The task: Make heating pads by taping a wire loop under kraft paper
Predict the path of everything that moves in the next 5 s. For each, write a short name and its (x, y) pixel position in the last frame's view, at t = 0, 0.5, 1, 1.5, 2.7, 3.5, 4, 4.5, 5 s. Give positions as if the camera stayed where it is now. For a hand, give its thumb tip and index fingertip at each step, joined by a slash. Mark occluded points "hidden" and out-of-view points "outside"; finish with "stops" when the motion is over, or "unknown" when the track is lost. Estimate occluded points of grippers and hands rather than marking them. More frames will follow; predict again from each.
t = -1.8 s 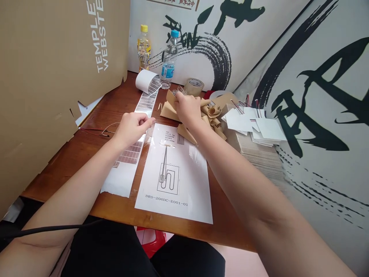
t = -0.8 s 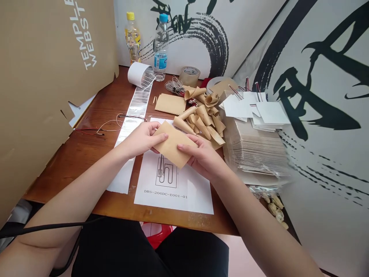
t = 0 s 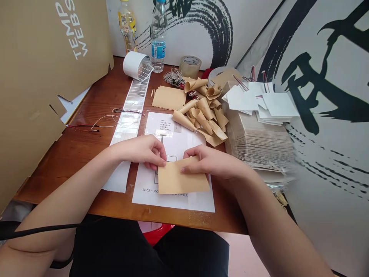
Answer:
kraft paper backed adhesive sheet: (183, 177) (178, 173) (175, 167) (180, 144) (178, 171) stops
left hand: (166, 167)/(163, 164) (162, 159)/(160, 160) (165, 156)/(164, 153) (164, 142)/(164, 142) (165, 159)/(163, 157) (164, 160)/(160, 155) (160, 163)/(159, 153) (165, 164)/(159, 153) (164, 168)/(169, 177)
right hand: (178, 174)/(188, 168) (174, 170)/(192, 172) (176, 163)/(187, 169) (184, 146)/(186, 151) (177, 166)/(181, 161) stops

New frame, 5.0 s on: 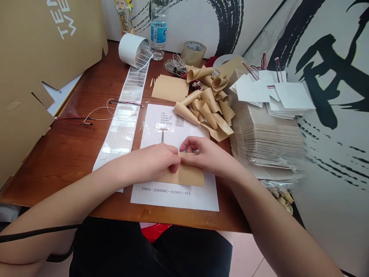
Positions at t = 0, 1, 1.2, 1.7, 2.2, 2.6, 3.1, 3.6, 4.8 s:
left hand: (165, 165)/(171, 174) (184, 176)/(191, 181) (184, 176)/(195, 177) (193, 176)/(205, 173) (194, 177)/(201, 156) (191, 169)/(191, 142) (168, 135)/(178, 112) (152, 150)/(151, 151) (152, 156)/(153, 154)
right hand: (179, 161)/(183, 154) (200, 131)/(206, 142) (195, 133)/(201, 143) (189, 130)/(199, 150) (195, 125)/(210, 149) (195, 124)/(210, 147) (189, 129)/(196, 151) (170, 154)/(166, 157) (163, 181)/(166, 182)

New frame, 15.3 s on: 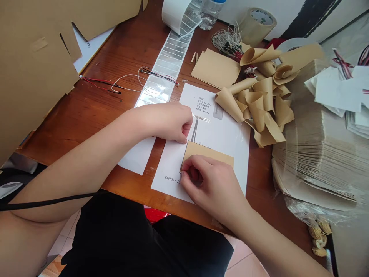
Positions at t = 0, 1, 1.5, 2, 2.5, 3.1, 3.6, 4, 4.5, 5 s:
left hand: (181, 141)/(179, 140) (181, 141)/(179, 140) (179, 141)/(179, 141) (179, 141)/(179, 141) (179, 141)/(178, 140) (180, 140)/(178, 141) (183, 139)/(183, 141) (184, 162)/(187, 163) (190, 165)/(187, 169) (198, 161)/(191, 164)
right hand: (188, 173)/(188, 177) (189, 174)/(189, 178) (186, 173)/(187, 178) (186, 172)/(188, 178) (185, 172)/(187, 178) (188, 173)/(188, 179) (196, 173)/(198, 179) (199, 171)/(204, 178) (197, 169)/(197, 177) (200, 166)/(205, 177)

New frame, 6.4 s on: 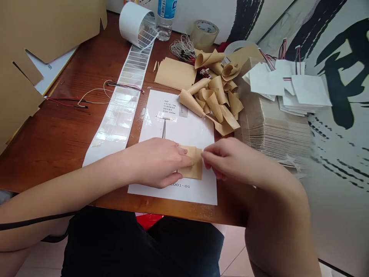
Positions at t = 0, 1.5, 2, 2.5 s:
right hand: (205, 160)/(216, 172) (197, 151)/(205, 155) (201, 151)/(205, 154) (202, 119)/(204, 140)

